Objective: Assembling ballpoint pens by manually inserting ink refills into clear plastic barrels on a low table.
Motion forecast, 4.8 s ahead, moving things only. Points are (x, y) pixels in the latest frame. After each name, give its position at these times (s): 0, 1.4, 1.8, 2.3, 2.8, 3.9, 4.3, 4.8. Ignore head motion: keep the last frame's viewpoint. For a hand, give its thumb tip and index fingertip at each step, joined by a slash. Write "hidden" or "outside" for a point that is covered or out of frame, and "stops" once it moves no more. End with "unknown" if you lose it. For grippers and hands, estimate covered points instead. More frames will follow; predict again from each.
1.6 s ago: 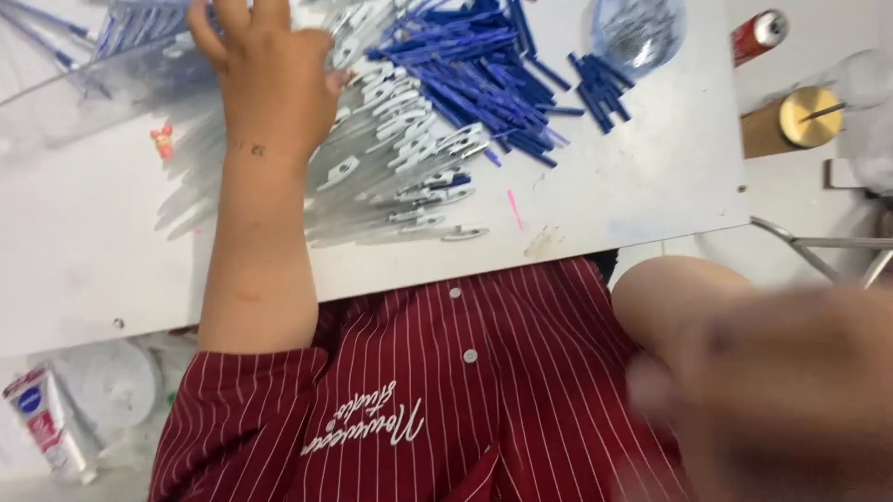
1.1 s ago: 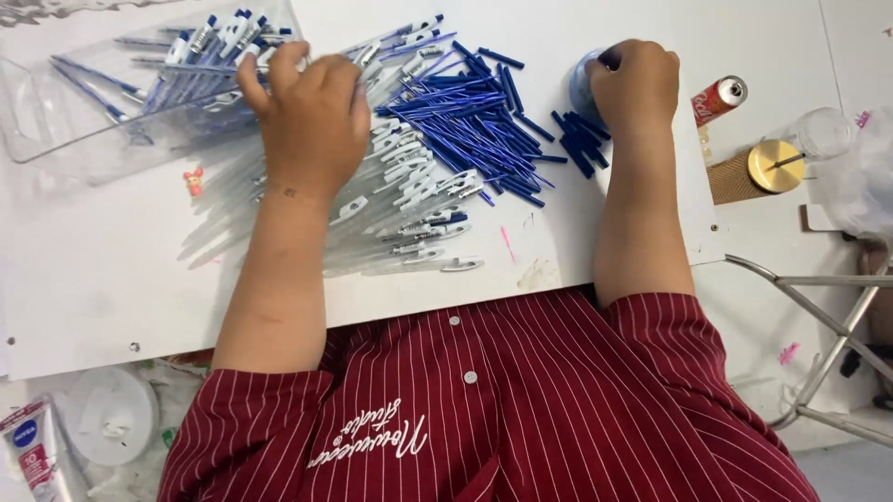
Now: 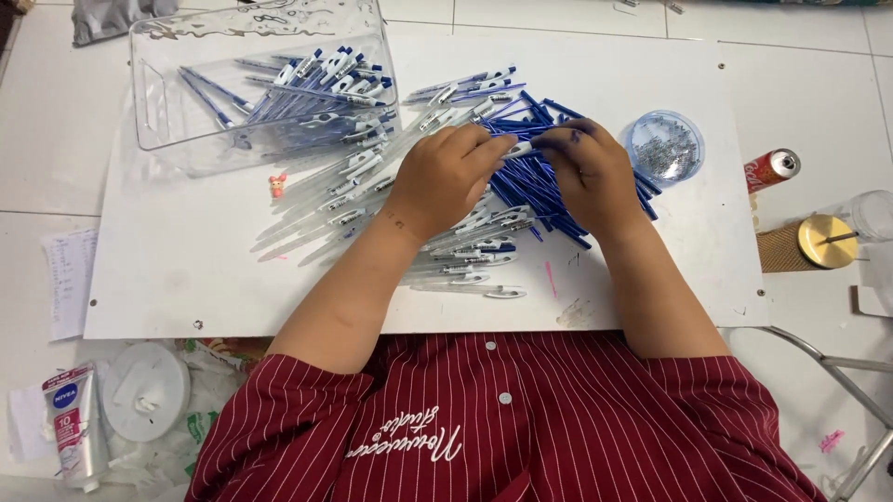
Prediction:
thin blue ink refill: hidden hidden hidden (542, 132) (542, 135) (535, 152) stops
left hand: (496, 158)/(512, 139) (494, 154)/(510, 139) (494, 154)/(511, 138) (486, 144)/(503, 125) (484, 147)/(503, 130) (476, 156)/(505, 139) (477, 158)/(505, 146) (482, 160)/(508, 145)
right hand: (549, 151)/(540, 143) (538, 177)/(543, 159) (543, 177)/(545, 166) (562, 153)/(561, 144) (565, 151)/(561, 141) (556, 162)/(551, 150) (553, 158)/(543, 152) (550, 154)/(542, 149)

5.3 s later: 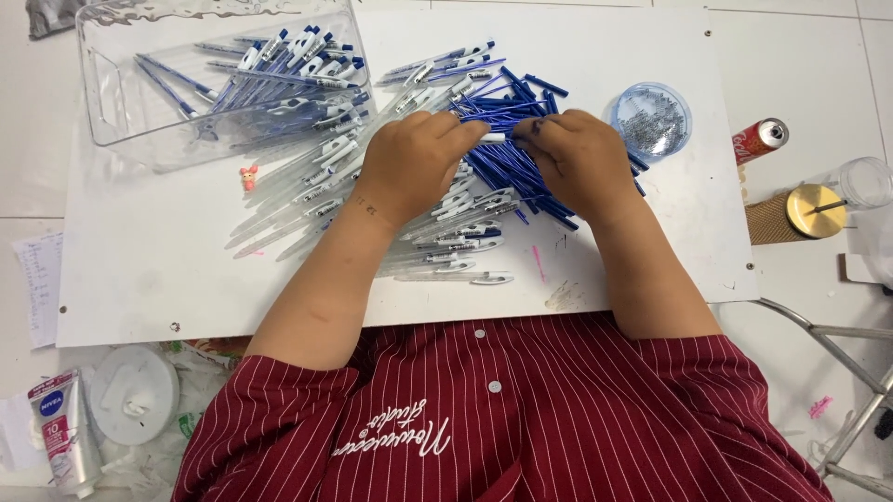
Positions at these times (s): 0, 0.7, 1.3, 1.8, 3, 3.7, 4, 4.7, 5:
clear pen barrel with white clip: (490, 138) (451, 85) (480, 106) (479, 107) (499, 137) (504, 137) (511, 144) (507, 137) (506, 136)
left hand: (458, 146)/(483, 126) (449, 102)/(452, 83) (465, 119)/(472, 100) (463, 119)/(473, 102) (468, 148)/(495, 122) (475, 152)/(498, 129) (474, 156)/(506, 138) (476, 147)/(496, 128) (475, 146)/(495, 127)
right hand: (532, 137)/(521, 128) (601, 86)/(612, 50) (543, 135)/(534, 122) (556, 112)/(547, 98) (533, 136)/(524, 130) (528, 135)/(527, 141) (536, 123)/(547, 167) (531, 125)/(532, 132) (535, 119)/(536, 153)

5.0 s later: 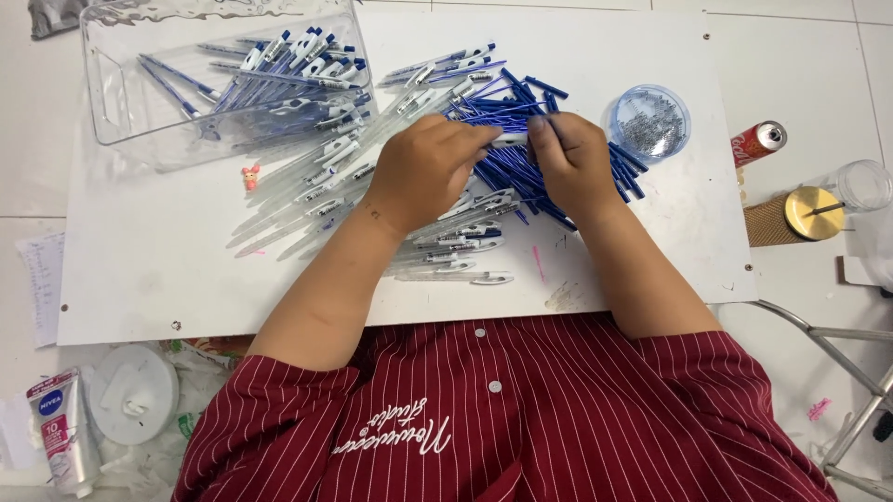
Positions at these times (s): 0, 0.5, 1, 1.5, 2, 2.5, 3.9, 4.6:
clear pen barrel with white clip: hidden hidden hidden hidden hidden (415, 77) (497, 113) (478, 96)
left hand: (474, 150)/(494, 131) (292, 54)/(306, 19) (412, 132)/(439, 102) (410, 135)/(425, 118) (414, 129)/(417, 123) (399, 128)/(411, 118) (443, 130)/(477, 104) (456, 119)/(457, 95)
right hand: (534, 123)/(535, 157) (619, 76)/(615, 79) (638, 81)/(639, 73) (635, 109)/(638, 97) (645, 98)/(651, 93) (661, 80)/(661, 77) (551, 116)/(549, 105) (547, 145)/(538, 134)

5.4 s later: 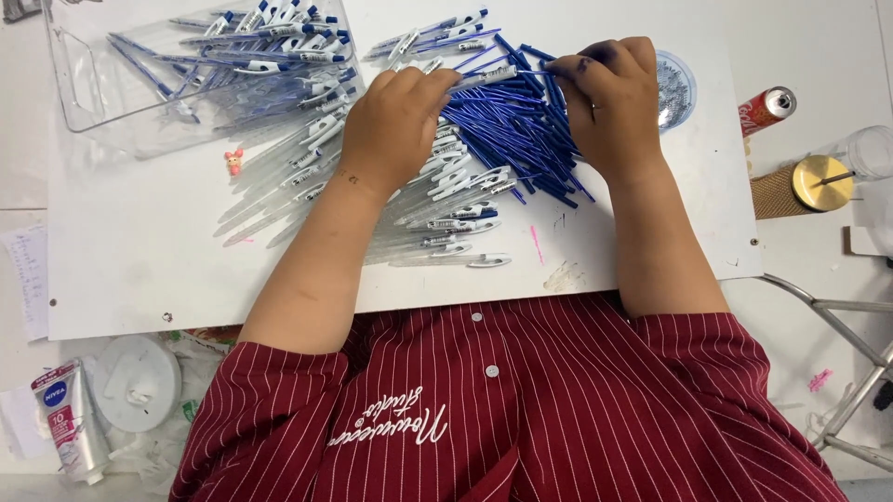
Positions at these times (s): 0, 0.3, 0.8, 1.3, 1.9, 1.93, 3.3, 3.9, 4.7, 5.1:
clear pen barrel with white clip: (477, 78) (483, 97) (450, 44) (470, 67) (476, 73) (476, 73) (490, 96) (497, 109) hidden hidden
thin blue ink refill: (533, 71) (528, 93) hidden hidden hidden hidden hidden hidden hidden hidden
dark blue pen plunger: hidden hidden hidden (559, 85) (540, 68) (540, 68) hidden hidden hidden hidden
left hand: (441, 97)/(455, 76) (440, 107)/(463, 89) (429, 73)/(430, 49) (437, 91)/(446, 71) (440, 93)/(454, 72) (439, 94)/(454, 73) (452, 108)/(470, 91) (450, 117)/(475, 107) (422, 88)/(421, 60) (396, 110)/(403, 68)
right hand: (563, 67)/(550, 67) (539, 88)/(532, 84) (604, 48)/(618, 25) (576, 98)/(577, 92) (560, 69)/(556, 61) (560, 69)/(556, 63) (540, 93)/(544, 92) (545, 81)/(545, 126) (632, 49)/(634, 48) (666, 56)/(676, 56)

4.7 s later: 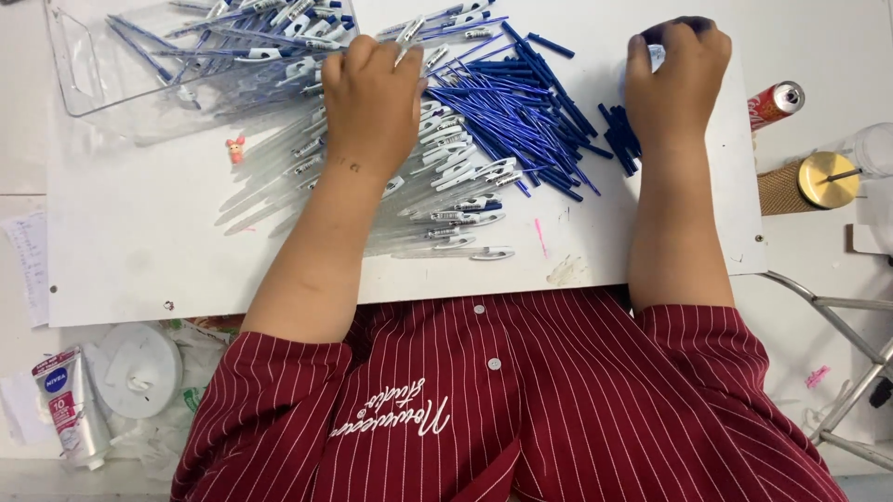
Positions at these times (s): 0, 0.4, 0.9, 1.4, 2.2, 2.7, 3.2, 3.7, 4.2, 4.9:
clear pen barrel with white clip: hidden (402, 43) (424, 72) (483, 93) (477, 73) (466, 54) (464, 52) (466, 53) (480, 77) (465, 66)
left hand: (424, 80)/(423, 51) (397, 102)/(404, 59) (383, 108)/(401, 64) (446, 104)/(470, 84) (442, 100)/(467, 65) (452, 86)/(456, 46) (425, 86)/(453, 37) (429, 81)/(453, 34) (458, 98)/(476, 63) (447, 85)/(452, 58)
right hand: (639, 42)/(641, 40) (673, 48)/(683, 48) (648, 76)/(654, 67) (560, 72)/(562, 61) (522, 105)/(524, 65) (527, 109)/(525, 101) (617, 43)/(598, 39) (624, 40)/(603, 37) (540, 92)/(529, 45) (561, 54)/(565, 40)

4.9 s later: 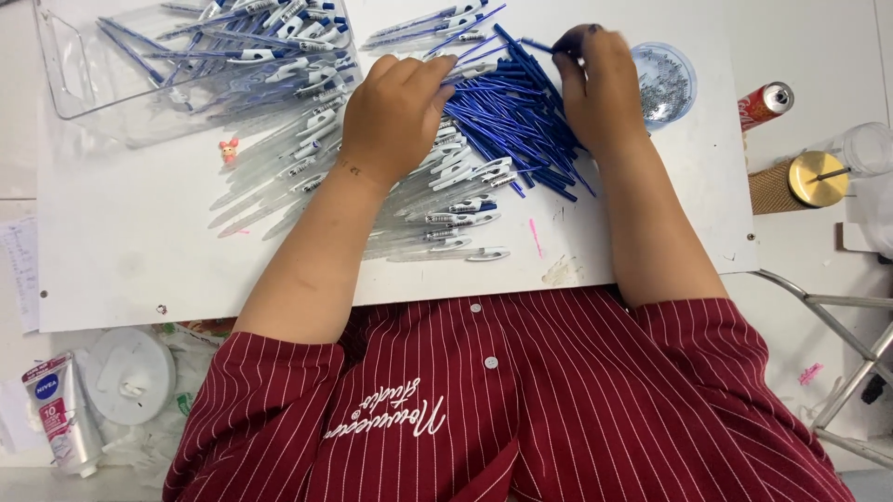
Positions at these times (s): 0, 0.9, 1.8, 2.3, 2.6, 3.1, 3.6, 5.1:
clear pen barrel with white clip: (466, 67) (480, 93) (481, 96) (442, 48) hidden hidden hidden hidden
dark blue pen plunger: (541, 46) (521, 94) (519, 94) hidden hidden hidden hidden hidden
left hand: (448, 86)/(453, 59) (459, 99)/(468, 82) (462, 105)/(471, 85) (418, 62)/(442, 46) (281, 11)/outside (431, 108)/(439, 100) (393, 99)/(415, 64) (380, 111)/(392, 99)
right hand: (561, 56)/(565, 42) (536, 94)/(531, 88) (526, 96)/(524, 88) (543, 77)/(525, 69) (648, 26)/(633, 14) (652, 36)/(652, 36) (657, 67)/(665, 57) (660, 37)/(658, 33)

